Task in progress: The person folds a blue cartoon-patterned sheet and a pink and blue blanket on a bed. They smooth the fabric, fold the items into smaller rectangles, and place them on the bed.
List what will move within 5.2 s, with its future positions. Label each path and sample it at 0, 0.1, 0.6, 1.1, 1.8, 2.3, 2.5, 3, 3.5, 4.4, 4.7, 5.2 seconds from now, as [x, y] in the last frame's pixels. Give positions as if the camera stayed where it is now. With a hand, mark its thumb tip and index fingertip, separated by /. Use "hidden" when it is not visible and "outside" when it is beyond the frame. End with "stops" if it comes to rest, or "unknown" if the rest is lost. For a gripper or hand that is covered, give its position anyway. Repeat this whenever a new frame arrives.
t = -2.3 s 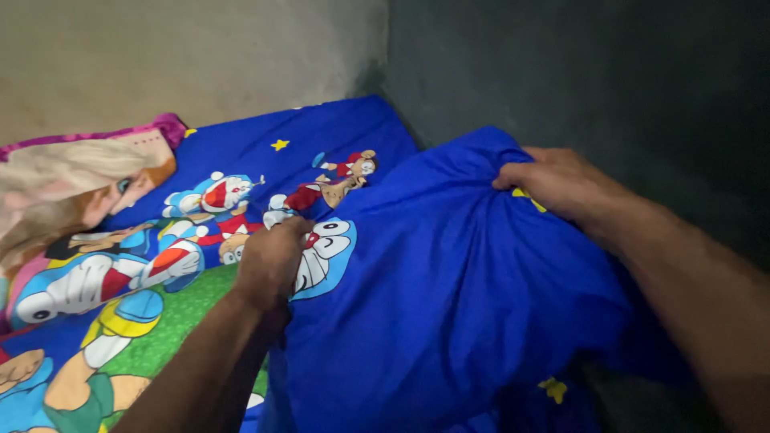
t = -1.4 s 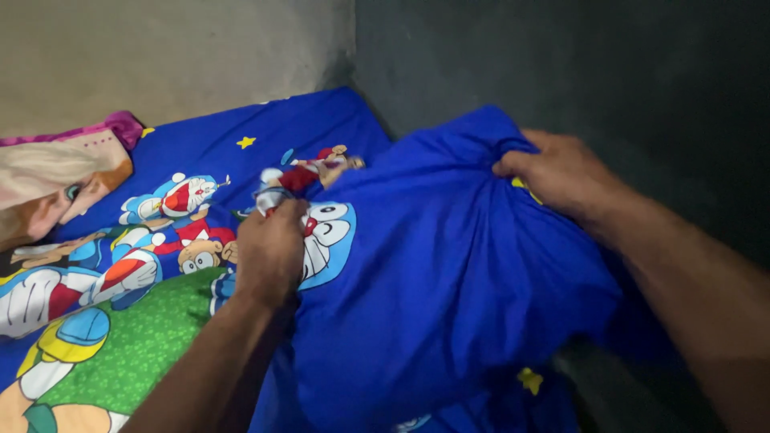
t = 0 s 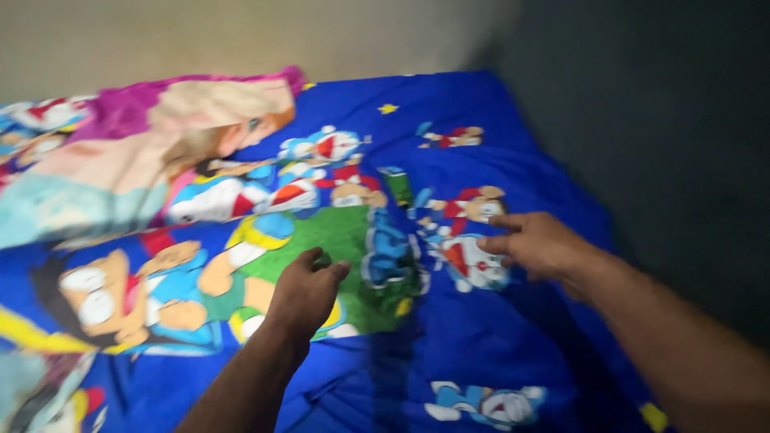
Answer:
cartoon bolster pillow: [205, 283] [205, 283] [205, 283] [178, 274] [171, 212] [225, 225] [216, 233] [240, 230] [292, 252] [326, 227] [314, 220] [246, 165]
left hand: [344, 264]/[321, 250] [321, 269]/[299, 258] [229, 293]/[208, 289] [234, 294]/[212, 293] [81, 309]/[178, 291] [112, 237]/[135, 213] [120, 223]/[147, 200] [161, 211]/[182, 202] [179, 282]/[229, 277] [218, 257]/[239, 250] [213, 237]/[238, 233] [138, 140]/[147, 180]
right hand: [477, 244]/[491, 224] [450, 246]/[464, 226] [358, 252]/[402, 227] [334, 240]/[354, 231] [348, 111]/[296, 105] [398, 173]/[401, 172] [388, 186]/[412, 126] [360, 236]/[365, 212] [410, 177]/[398, 145] [465, 183]/[469, 156] [465, 175]/[473, 145] [435, 136]/[421, 93]

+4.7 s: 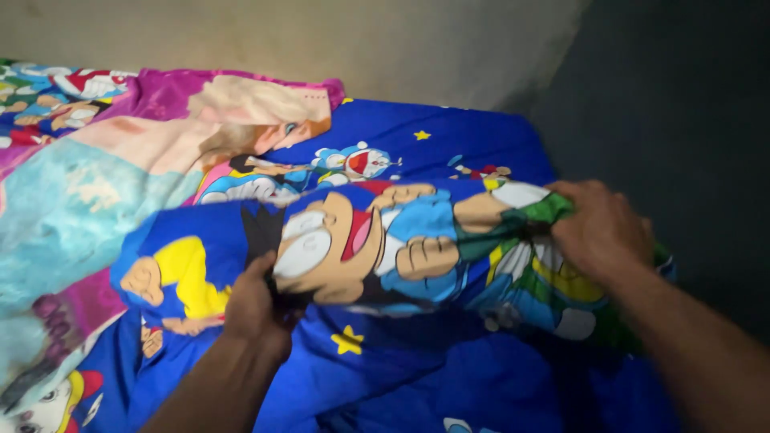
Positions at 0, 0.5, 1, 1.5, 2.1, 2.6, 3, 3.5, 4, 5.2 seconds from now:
cartoon bolster pillow: [379, 253] [339, 191] [330, 174] [342, 154] [357, 135] [363, 144] [354, 131] [341, 132] [348, 174] [348, 174]
left hand: [270, 254]/[291, 253] [224, 152]/[217, 190] [206, 134]/[206, 163] [229, 118]/[235, 142] [273, 105]/[267, 100] [282, 115]/[271, 124] [273, 106]/[253, 116] [258, 104]/[250, 113] [266, 152]/[239, 149] [245, 311]/[218, 306]
right hand: [537, 229]/[543, 199] [518, 188]/[508, 145] [488, 166]/[479, 129] [497, 146]/[484, 116] [492, 122]/[502, 107] [493, 136]/[502, 122] [487, 123]/[491, 110] [479, 116]/[484, 101] [456, 195]/[461, 186] [419, 331]/[437, 287]

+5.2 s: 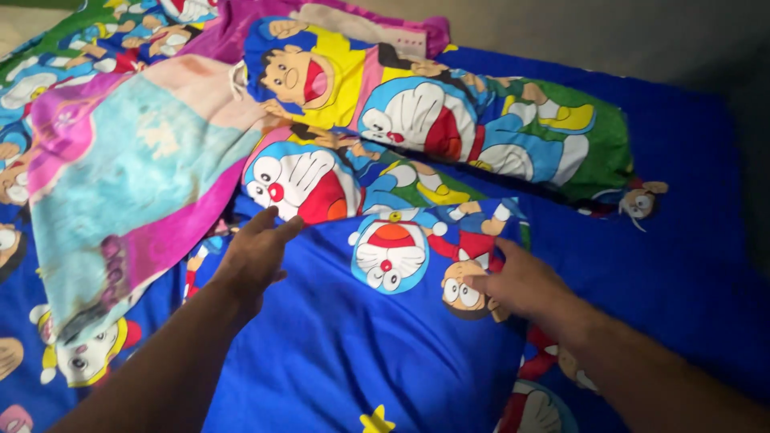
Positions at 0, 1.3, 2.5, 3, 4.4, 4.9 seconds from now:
blue cartoon pillow with yellow star: [367, 343] [335, 292] [338, 160] [400, 144] [474, 226] [495, 290]
left hand: [300, 221]/[280, 212] [263, 252]/[252, 246] [160, 192]/[197, 208] [205, 43]/[217, 66] outside [341, 18]/outside
right hand: [469, 283]/[500, 243] [400, 150]/[441, 115] outside [642, 57]/outside [643, 240]/outside outside

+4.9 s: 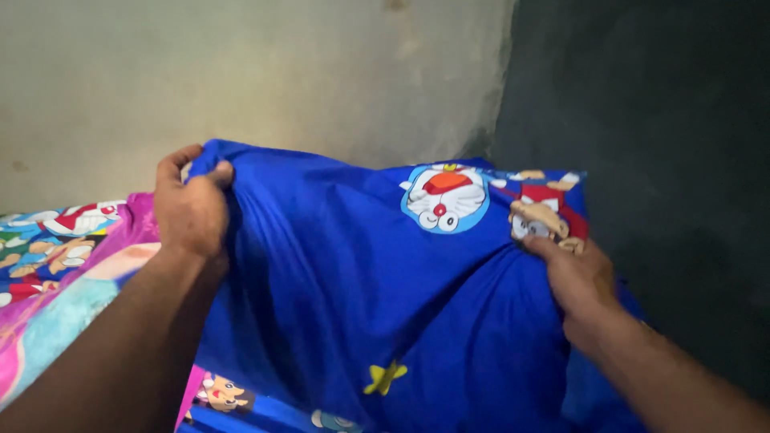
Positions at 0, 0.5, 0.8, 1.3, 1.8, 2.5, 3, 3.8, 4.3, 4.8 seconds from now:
blue cartoon pillow with yellow star: [385, 289] [458, 338] [508, 359] [574, 403] outside outside outside outside outside outside
left hand: [226, 170]/[204, 153] [305, 202]/[296, 176] [360, 223]/[359, 195] [442, 224]/[445, 192] [557, 251]/[547, 215] [685, 286]/[680, 243] [659, 342]/[619, 265] [504, 402]/[486, 376] [517, 418]/[482, 376] outside/[512, 423]
right hand: [530, 240]/[542, 233] [634, 289]/[648, 278] [717, 333]/[731, 322] outside outside outside outside outside outside outside

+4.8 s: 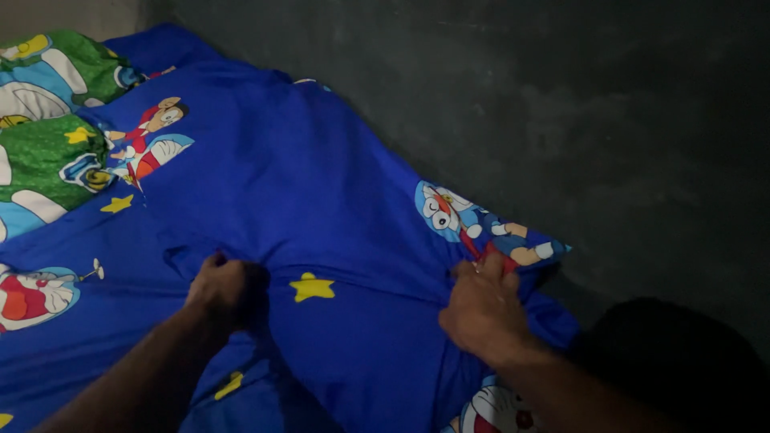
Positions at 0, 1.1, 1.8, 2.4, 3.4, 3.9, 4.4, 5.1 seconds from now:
blue cartoon pillow with yellow star: [355, 253] [338, 228] stops
Doraemon bolster pillow: [36, 174] [36, 174] [36, 174] [36, 174] [36, 174] [36, 174] outside outside
left hand: [262, 269]/[245, 261] [247, 239]/[195, 212] [44, 251]/[2, 232] outside outside outside outside outside
right hand: [447, 319]/[456, 271] [393, 250]/[405, 199] [220, 204]/[236, 158] [75, 191]/[97, 147] [31, 132]/[53, 112] [38, 154]/[49, 130] [70, 164]/[96, 155] outside

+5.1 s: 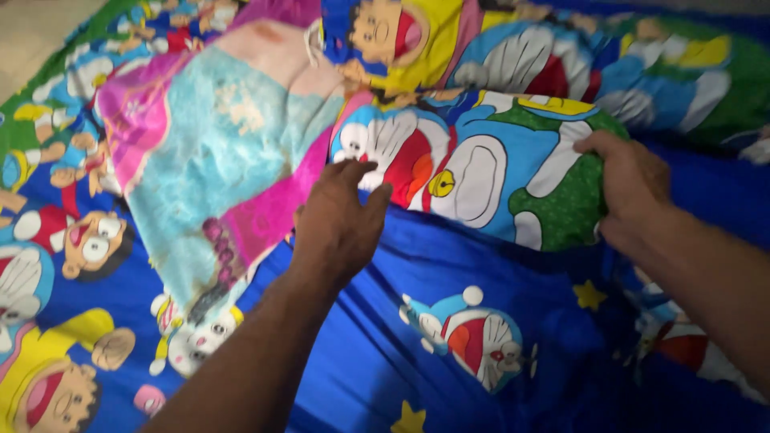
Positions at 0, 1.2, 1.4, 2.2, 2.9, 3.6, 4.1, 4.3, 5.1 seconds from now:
Doraemon bolster pillow: [445, 162] [503, 122] [481, 109] [441, 134] [444, 139] [454, 172] [455, 232] [438, 252] [439, 296]
left hand: [388, 187]/[371, 164] [313, 107]/[304, 102] [324, 46]/[288, 41] [281, 58]/[236, 60] [265, 59]/[210, 44] [287, 76]/[235, 39] [295, 159]/[235, 141] [343, 231]/[272, 240] [292, 243]/[292, 255]
right hand: [581, 142]/[585, 136] outside outside outside outside outside outside outside outside

